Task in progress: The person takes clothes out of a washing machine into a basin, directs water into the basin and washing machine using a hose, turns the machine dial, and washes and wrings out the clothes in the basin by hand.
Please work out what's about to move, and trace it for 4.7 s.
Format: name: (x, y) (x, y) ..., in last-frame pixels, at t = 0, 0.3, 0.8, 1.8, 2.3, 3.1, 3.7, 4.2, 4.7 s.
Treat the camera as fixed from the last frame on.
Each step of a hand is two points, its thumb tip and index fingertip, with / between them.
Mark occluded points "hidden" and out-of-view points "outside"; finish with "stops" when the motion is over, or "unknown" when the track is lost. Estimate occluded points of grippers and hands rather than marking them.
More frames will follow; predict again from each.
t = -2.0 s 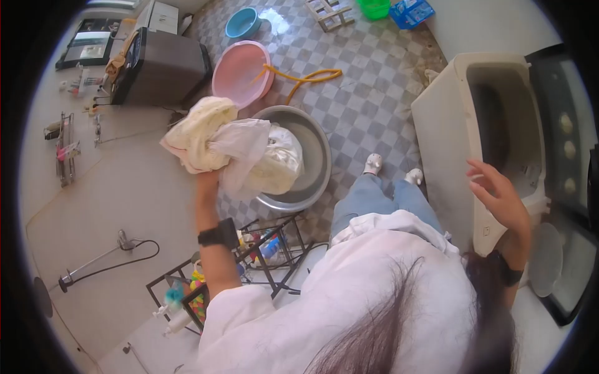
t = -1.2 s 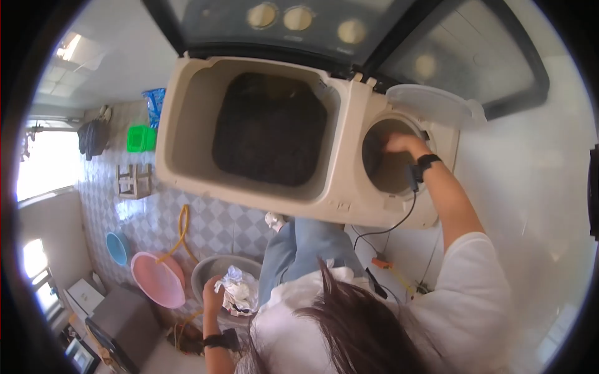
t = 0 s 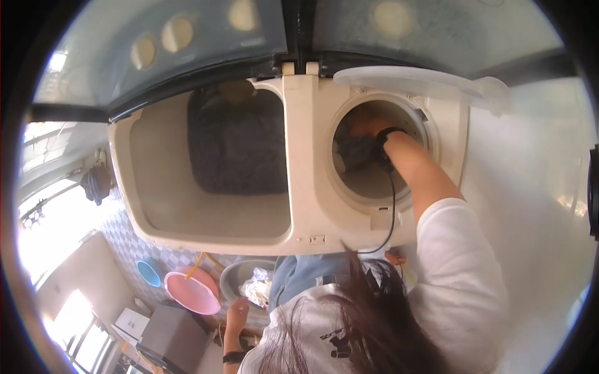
blue-gray and cream clothes bundle: (359, 152) (365, 157) (375, 164) (186, 295) (220, 345) (255, 281) stops
small white garment: hidden hidden hidden hidden hidden hidden hidden (368, 174) (202, 361)
left hand: (245, 302)/(246, 298) (247, 304)/(246, 298) (235, 294)/(235, 288) outside/(146, 366) outside (249, 311)/(245, 305) (263, 327)/(260, 322) (245, 308)/(242, 300) (229, 364)/(199, 349)
right hand: (352, 130)/(352, 120) (342, 158)/(346, 148) (362, 149)/(359, 140) unknown

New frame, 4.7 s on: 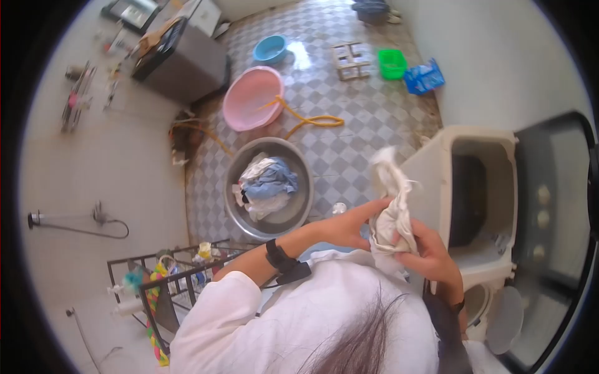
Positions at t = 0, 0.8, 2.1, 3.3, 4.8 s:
small white garment: (392, 213) (262, 167) stops
yellow hose: (305, 121) (305, 121) (292, 114) (250, 164) (288, 182)
left hand: (375, 245)/(393, 204) (257, 175)/(251, 174) (279, 95)/(274, 97) (209, 100)/(205, 106) (316, 162)/(316, 167)
right hand: (401, 253)/(396, 234) (365, 94)/(366, 91) (339, 80)/(342, 83) (270, 92)/(265, 95) (303, 21)/(301, 23)

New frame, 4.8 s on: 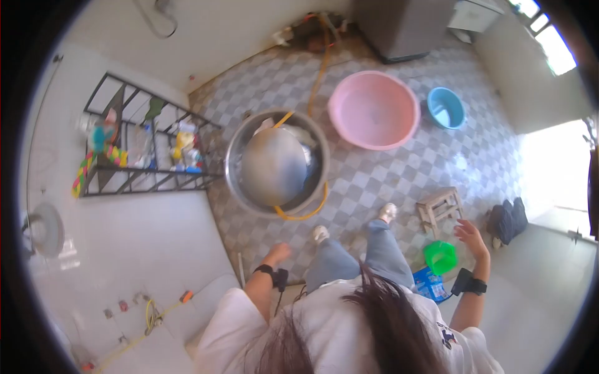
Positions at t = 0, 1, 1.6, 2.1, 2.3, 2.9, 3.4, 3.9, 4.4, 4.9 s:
left hand: (290, 251)/(288, 247) (373, 120)/(372, 121) (420, 49)/(413, 47) (418, 29)/(412, 29) (425, 50)/(419, 49) (426, 56)/(420, 61) (446, 65)/(440, 71) (469, 105)/(464, 108) (489, 196)/(483, 199) (427, 219)/(417, 218)
right hand: (458, 227)/(457, 218) (516, 110)/(514, 108) outside outside outside outside outside outside (434, 58)/(421, 61) (382, 99)/(368, 98)

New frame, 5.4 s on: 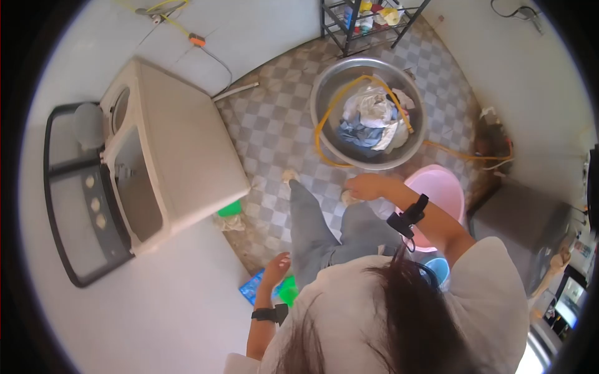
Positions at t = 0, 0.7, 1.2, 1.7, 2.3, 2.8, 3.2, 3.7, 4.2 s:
yellow hose: (328, 112) (326, 108) (330, 109) (315, 92) (357, 59) (332, 57) (182, 80) (122, 108) (132, 126)
left hand: (286, 259)/(287, 251) (242, 240)/(245, 239) (251, 220)/(254, 220) (301, 116)/(308, 123) (343, 73)/(348, 76) (293, 104)/(309, 113) (141, 77)/(155, 61) (92, 113)/(97, 109) (114, 122)/(116, 120)
right hand: (352, 192)/(349, 184) (316, 125)/(323, 124) (316, 124)/(327, 126) (321, 124)/(320, 122) (378, 63)/(352, 65) (313, 18)/(305, 21) (137, 95)/(137, 98) (99, 129)/(104, 127) (121, 130)/(128, 130)

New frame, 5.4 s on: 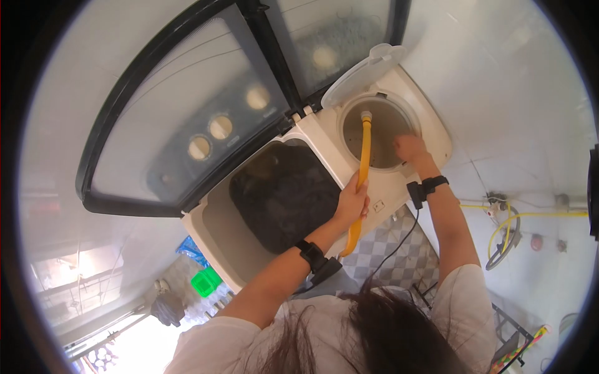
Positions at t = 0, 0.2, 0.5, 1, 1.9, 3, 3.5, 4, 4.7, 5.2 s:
yellow hose: (363, 178) (362, 175) (362, 173) (361, 173) (360, 173) (361, 173) (361, 172) (361, 175) (362, 209) (390, 199)
large gray translucent washer lid: (187, 117) (187, 117) (187, 117) (187, 117) (187, 117) (187, 117) (187, 117) (187, 117) (187, 117) (221, 149)
left hand: (367, 181)/(365, 169) (366, 181)/(364, 169) (364, 182)/(362, 169) (365, 181)/(363, 168) (363, 181)/(360, 167) (364, 180)/(361, 166) (364, 180)/(361, 166) (364, 179)/(361, 166) (208, 193)/(177, 172) (128, 267)/(111, 259)
right hand: (393, 143)/(396, 143) (395, 154)/(399, 154) (371, 153)/(364, 148) (368, 157)/(363, 158) (401, 148)/(398, 143) (402, 144)/(399, 138) (402, 142)/(401, 139) (368, 224)/(365, 221) (354, 229)/(372, 203) (390, 212)/(398, 191)

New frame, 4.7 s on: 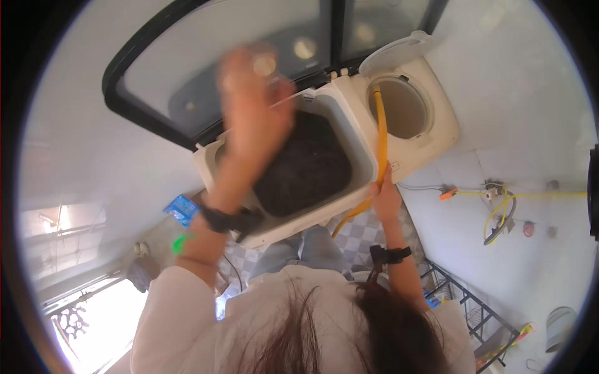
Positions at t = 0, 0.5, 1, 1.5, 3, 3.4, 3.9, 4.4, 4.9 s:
yellow hose: (383, 164) (406, 161) (420, 157) (415, 153) (417, 161) (416, 162) (417, 164) (417, 159) (409, 183)
large gray translucent washer lid: (215, 65) (269, 77) (289, 163) (293, 159) (293, 159) (292, 154) (310, 129) (227, 64) (211, 65)
left hand: (286, 80)/(268, 49) (146, 151)/(131, 133) (264, 249)/(271, 233) (245, 78)/(228, 79) (251, 101)/(256, 85) (295, 245)/(325, 225) (228, 211)/(279, 186) (162, 57)/(149, 24) (254, 198)/(267, 187)
right hand: (374, 182)/(392, 160) (405, 173)/(414, 156) (420, 172)/(427, 153) (415, 172)/(424, 151) (415, 174)/(426, 151) (416, 177)/(425, 152) (416, 177)/(425, 151) (415, 176)/(425, 151) (399, 191)/(411, 180)

